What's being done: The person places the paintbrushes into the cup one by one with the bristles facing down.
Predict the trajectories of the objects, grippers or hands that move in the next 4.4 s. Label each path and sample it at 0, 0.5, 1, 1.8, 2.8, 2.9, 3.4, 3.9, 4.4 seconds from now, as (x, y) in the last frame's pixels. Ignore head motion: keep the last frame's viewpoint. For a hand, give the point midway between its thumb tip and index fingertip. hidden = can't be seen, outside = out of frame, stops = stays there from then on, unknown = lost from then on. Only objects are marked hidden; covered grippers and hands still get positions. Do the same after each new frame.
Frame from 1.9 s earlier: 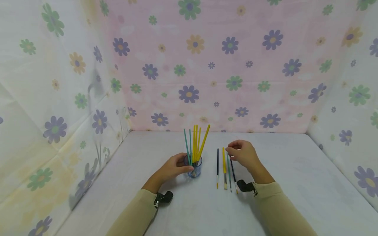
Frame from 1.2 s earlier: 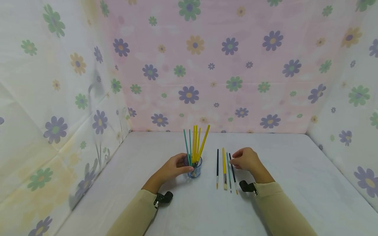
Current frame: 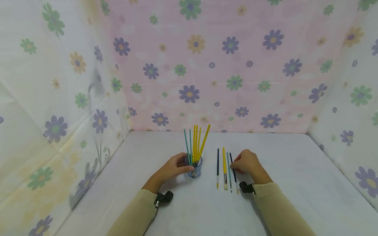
thin dark-handled paintbrush: (234, 173) (235, 173) (236, 171) (234, 164) (228, 152) (228, 151) (226, 143) (223, 140) (214, 146)
right hand: (229, 166) (230, 166) (231, 163) (229, 152) (226, 143) (225, 142) (224, 139) (221, 137) (213, 142)

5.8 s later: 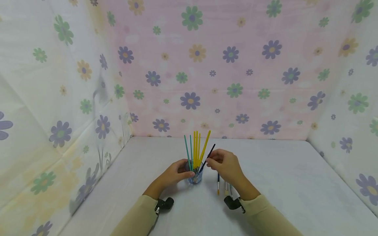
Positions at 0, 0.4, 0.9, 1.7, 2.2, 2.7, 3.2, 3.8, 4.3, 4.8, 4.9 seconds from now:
thin teal paintbrush: (230, 189) (230, 189) (230, 189) (230, 189) (230, 178) (232, 178) (234, 178) (236, 179) (235, 176) (232, 171) (232, 170)
right hand: (203, 159) (209, 154) (216, 153) (224, 164) (225, 169) (227, 171) (228, 173) (230, 171) (231, 169) (228, 160) (227, 159)

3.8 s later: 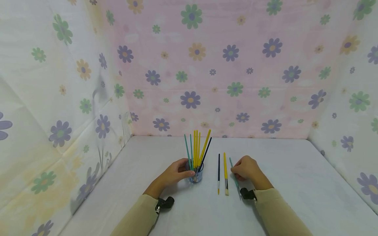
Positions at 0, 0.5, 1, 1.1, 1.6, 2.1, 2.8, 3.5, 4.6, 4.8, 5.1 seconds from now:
thin teal paintbrush: (236, 178) (235, 176) (232, 171) (232, 169) (227, 160) (226, 149) (217, 148) (212, 154) (207, 158) stops
right hand: (230, 170) (231, 168) (228, 160) (228, 158) (226, 150) (226, 142) (218, 144) (209, 151) (209, 153) (212, 152) (215, 154)

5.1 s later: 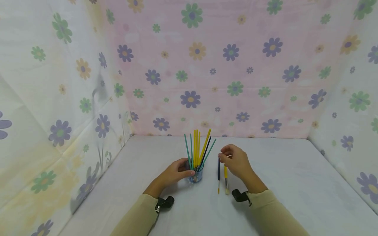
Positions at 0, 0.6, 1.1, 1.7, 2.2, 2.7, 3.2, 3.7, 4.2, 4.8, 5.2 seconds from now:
wide yellow paintbrush: (226, 174) (226, 174) (226, 174) (226, 174) (228, 174) (230, 174) (231, 172) (231, 168) (230, 162) (230, 151) (229, 144)
right hand: (215, 153) (220, 160) (221, 167) (222, 170) (224, 171) (227, 170) (227, 168) (228, 163) (226, 156) (225, 148) (225, 142)

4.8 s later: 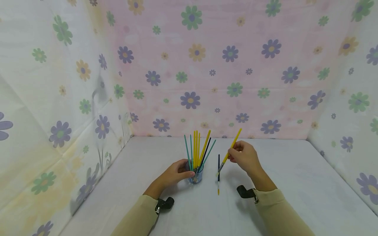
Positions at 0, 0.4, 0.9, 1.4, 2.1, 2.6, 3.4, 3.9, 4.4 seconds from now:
wide yellow paintbrush: (230, 151) (228, 145) (223, 144) (215, 150) (209, 157) stops
right hand: (225, 148) (224, 143) (219, 142) (210, 149) (205, 155) (203, 160) (211, 163) (215, 170) (220, 173)

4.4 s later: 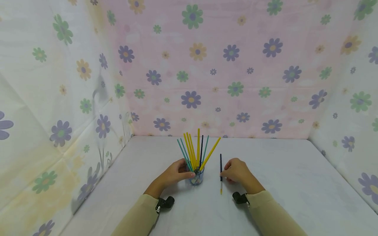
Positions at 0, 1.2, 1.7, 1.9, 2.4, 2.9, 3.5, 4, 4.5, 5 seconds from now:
navy blue paintbrush: (221, 174) (231, 175) (232, 173) (231, 171) (232, 163) (231, 153) (226, 142) (214, 150) (209, 157) (207, 160)
right hand: (220, 173) (227, 173) (228, 171) (228, 168) (227, 158) (226, 147) (221, 141) (209, 149) (204, 158) (203, 162)

